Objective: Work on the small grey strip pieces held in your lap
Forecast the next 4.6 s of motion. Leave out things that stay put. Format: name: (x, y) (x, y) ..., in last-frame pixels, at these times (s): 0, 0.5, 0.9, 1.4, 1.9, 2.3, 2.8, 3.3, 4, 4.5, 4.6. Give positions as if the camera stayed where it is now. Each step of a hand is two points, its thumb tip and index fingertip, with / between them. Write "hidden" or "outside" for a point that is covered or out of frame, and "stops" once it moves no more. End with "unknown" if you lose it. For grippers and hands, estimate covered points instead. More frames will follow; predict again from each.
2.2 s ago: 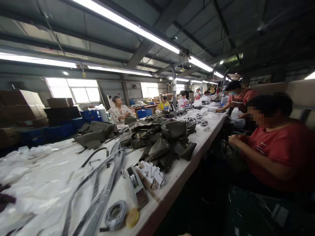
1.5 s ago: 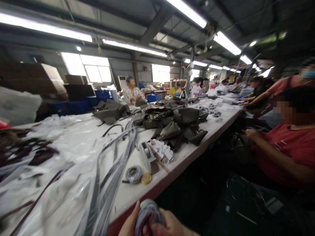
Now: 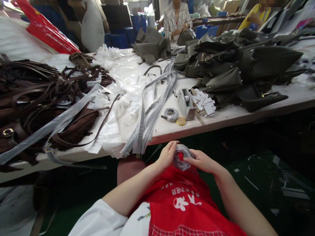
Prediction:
coiled grey strap in plastic sleeve: (182, 157) (181, 173) (173, 172) stops
narrow tan cardboard strip: hidden hidden hidden hidden hidden hidden hidden (199, 113) (162, 127) stops
left hand: (176, 142)/(179, 142) (184, 164)/(184, 165) (174, 160)/(172, 166) (173, 159)/(172, 165) (175, 158)/(174, 165) (174, 158)/(173, 165) (175, 158)/(174, 165) (176, 158)/(174, 165) (173, 160)/(173, 166) stops
right hand: (184, 160)/(182, 158) (186, 164)/(185, 162) (198, 120)/(199, 118) (200, 117)/(199, 119) (200, 117)/(200, 118) (199, 117)/(200, 119) (197, 117)/(198, 119) (198, 116)/(199, 119) (170, 128)/(170, 130) stops

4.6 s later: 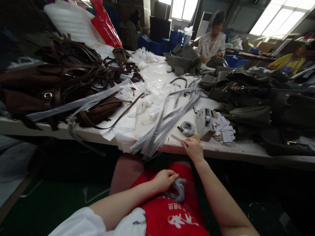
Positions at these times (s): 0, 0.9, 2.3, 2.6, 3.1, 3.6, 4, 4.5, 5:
coiled grey strap in plastic sleeve: (176, 190) (177, 190) (178, 189) (178, 191) (175, 191) (176, 189) (177, 192) (182, 197) (182, 194)
tan and white paper band: hidden (183, 131) (191, 140) (190, 164) (182, 185) (177, 187) (181, 185) (182, 184) (182, 179)
left hand: (179, 176)/(178, 182) (178, 176)/(178, 182) (179, 176)/(178, 179) (180, 177)/(179, 181) (178, 174)/(177, 182) (178, 174)/(179, 180) (181, 180)/(182, 184) (183, 189)/(183, 191) (182, 184)/(182, 186)
right hand: (182, 143)/(182, 143) (184, 141)/(183, 143) (194, 148)/(194, 143) (188, 175)/(185, 162) (184, 187)/(176, 185) (176, 190)/(177, 194) (181, 187)/(182, 188) (183, 182)/(185, 183) (182, 177)/(180, 184)

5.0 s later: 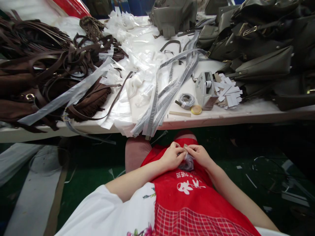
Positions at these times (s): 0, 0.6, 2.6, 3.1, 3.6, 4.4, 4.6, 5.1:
coiled grey strap in plastic sleeve: (187, 162) (180, 163) hidden hidden (178, 144) (176, 141) stops
tan and white paper band: (186, 149) (182, 158) hidden hidden (175, 145) (174, 142) stops
right hand: (185, 149)/(185, 154) (186, 157)/(181, 157) (211, 99)/(209, 106) (208, 99)/(209, 104) (203, 112)/(200, 116) (176, 144)/(180, 149) (177, 145)/(179, 149) (175, 145)/(176, 149)

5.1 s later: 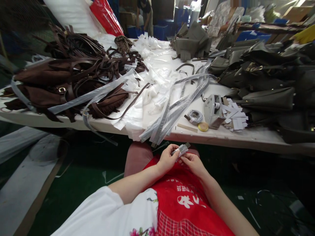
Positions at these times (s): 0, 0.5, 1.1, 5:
coiled grey strap in plastic sleeve: (181, 152) (183, 151) (201, 108) (196, 113)
tan and white paper band: (179, 152) (182, 153) (201, 109) (195, 114)
left hand: (179, 151)/(179, 150) (183, 155)/(182, 150) (177, 152)/(178, 152) (183, 156)/(177, 165)
right hand: (180, 157)/(179, 161) (183, 156)/(181, 154) (196, 113)/(200, 113) (249, 165)/(241, 164)

